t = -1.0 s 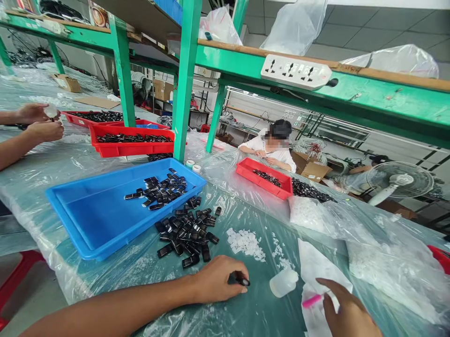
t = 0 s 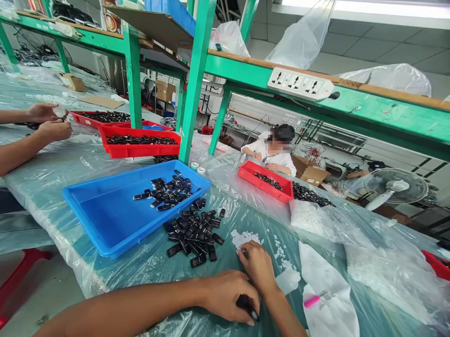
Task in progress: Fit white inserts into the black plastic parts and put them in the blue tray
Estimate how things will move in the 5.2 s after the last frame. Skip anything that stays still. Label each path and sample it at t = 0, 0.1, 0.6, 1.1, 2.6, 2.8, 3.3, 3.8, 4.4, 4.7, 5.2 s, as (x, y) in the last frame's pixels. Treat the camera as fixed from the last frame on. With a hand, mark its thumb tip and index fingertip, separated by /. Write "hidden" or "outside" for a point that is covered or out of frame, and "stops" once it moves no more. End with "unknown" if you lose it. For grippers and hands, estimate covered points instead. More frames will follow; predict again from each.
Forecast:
black plastic part: (247, 305) (246, 304) (248, 281) (252, 273) (239, 240) (240, 244) (240, 244) (245, 259) (245, 268) stops
small white insert: hidden hidden (259, 258) (258, 270) hidden hidden (246, 267) (251, 260) (255, 266) (253, 264) hidden
left hand: (257, 332)/(260, 322) (255, 330)/(260, 320) (257, 300)/(257, 290) (260, 284)/(253, 290) (249, 245)/(248, 251) (250, 248)/(248, 255) (249, 249)/(248, 255) (254, 265)/(251, 269) (254, 274)/(251, 277) (250, 271)/(252, 277) (256, 275)/(255, 282)
right hand: (243, 251)/(239, 252) (244, 251)/(241, 253) (261, 263)/(258, 257) (262, 273)/(259, 270) (245, 267)/(243, 253) (244, 266)/(242, 251) (252, 269)/(246, 271) (255, 266)/(251, 263) (258, 273)/(256, 267) (257, 273)/(255, 264) (257, 274)/(253, 264)

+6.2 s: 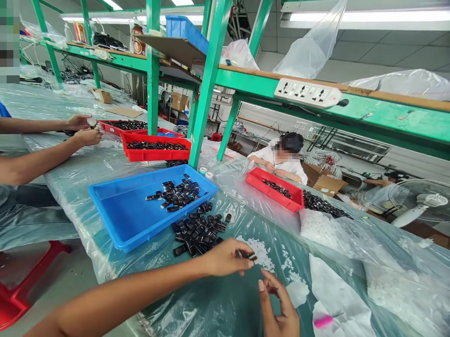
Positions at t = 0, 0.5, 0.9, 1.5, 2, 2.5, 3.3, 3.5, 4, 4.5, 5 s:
translucent squeeze bottle: (297, 293) (297, 293) (297, 293) (297, 293) (293, 294) (291, 285) (284, 283) (283, 284) (276, 285) stops
black plastic part: hidden hidden hidden (239, 227) (245, 240) (245, 245) (209, 208) hidden hidden hidden hidden
black plastic part: hidden hidden hidden hidden hidden hidden hidden hidden (219, 221) (238, 225) (218, 219)
left hand: (259, 263)/(256, 268) (200, 195)/(202, 182) (216, 226)/(216, 225) (242, 225)/(246, 229) (252, 244)/(248, 243) (246, 231)/(252, 245) (211, 213)/(211, 210) (209, 216)/(212, 210) (220, 223)/(220, 221) (237, 226)/(239, 223) (218, 221)/(220, 222)
right hand: (263, 281)/(262, 272) (259, 293)/(254, 284) (267, 295)/(264, 284) (295, 286)/(296, 275) (296, 294)/(299, 285) (287, 279)/(284, 280) (276, 279)/(283, 279) (276, 279)/(282, 280) (268, 283)/(274, 282) stops

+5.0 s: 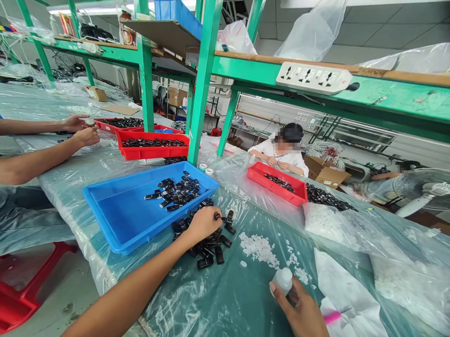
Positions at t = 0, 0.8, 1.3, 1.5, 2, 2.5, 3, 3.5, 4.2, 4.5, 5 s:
black plastic part: hidden hidden (218, 228) (230, 217) (237, 222) (225, 217) hidden hidden hidden hidden hidden
black plastic part: hidden hidden (226, 242) (226, 242) (226, 242) (226, 242) (227, 243) (239, 231) (228, 240) hidden hidden
left hand: (219, 219)/(222, 220) (214, 218)/(225, 219) (219, 232)/(223, 228) (230, 223)/(233, 218) (236, 219)/(240, 216) (228, 222)/(230, 214) (230, 251)/(234, 243) (241, 226)/(247, 230) (234, 236)/(229, 233) (220, 227)/(220, 225) (225, 206)/(223, 200)

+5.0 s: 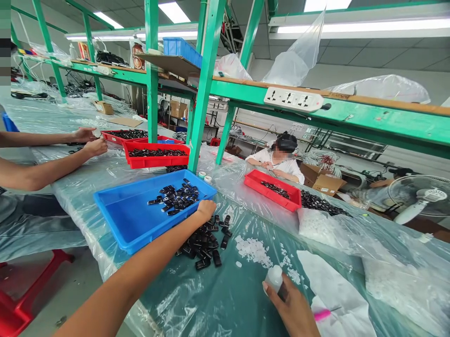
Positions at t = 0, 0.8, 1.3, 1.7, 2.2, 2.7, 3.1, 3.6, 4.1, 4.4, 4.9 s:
translucent squeeze bottle: (274, 280) (273, 279) (276, 278) (296, 275) (292, 276) (280, 279) stops
black plastic part: hidden (244, 236) (242, 240) (252, 260) (250, 265) (251, 268) stops
left hand: (222, 210)/(220, 205) (243, 232)/(240, 233) (247, 244)/(250, 239) (258, 266)/(259, 259) (257, 276)/(258, 266) (257, 279)/(260, 271) (257, 281)/(259, 273) (258, 282)/(259, 275) (259, 284)/(259, 276) (258, 287)/(259, 276) (257, 279)/(263, 275)
right hand: (268, 280)/(271, 275) (268, 280)/(271, 276) (270, 275)/(270, 270) (303, 270)/(288, 260) (300, 274)/(293, 279) (291, 270)/(284, 280) (285, 273)/(281, 274) stops

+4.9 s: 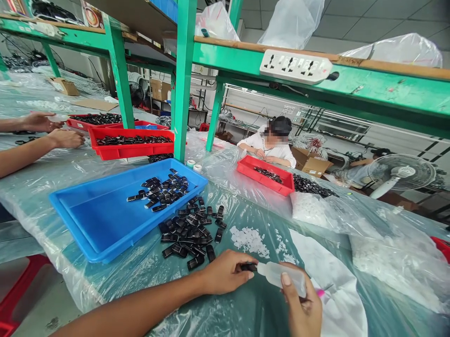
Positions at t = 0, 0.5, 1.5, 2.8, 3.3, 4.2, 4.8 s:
right hand: (284, 269)/(284, 268) (285, 271)/(284, 268) (288, 268)/(281, 267) (279, 277)/(282, 272) (287, 276)/(287, 270) (285, 279)/(284, 275) (290, 275)/(288, 273)

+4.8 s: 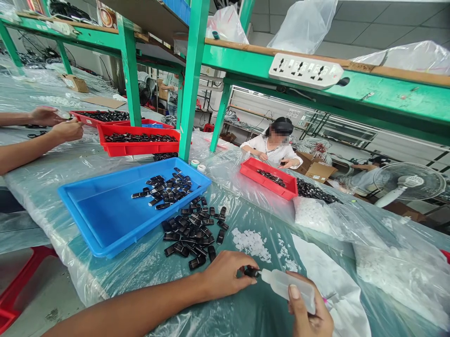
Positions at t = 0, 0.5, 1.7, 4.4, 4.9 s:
translucent squeeze bottle: (288, 287) hidden (283, 280) (309, 247) (309, 247)
left hand: (260, 283)/(263, 274) (258, 283)/(259, 274) (256, 277)/(252, 268) (255, 285)/(258, 268) (255, 278)/(256, 268)

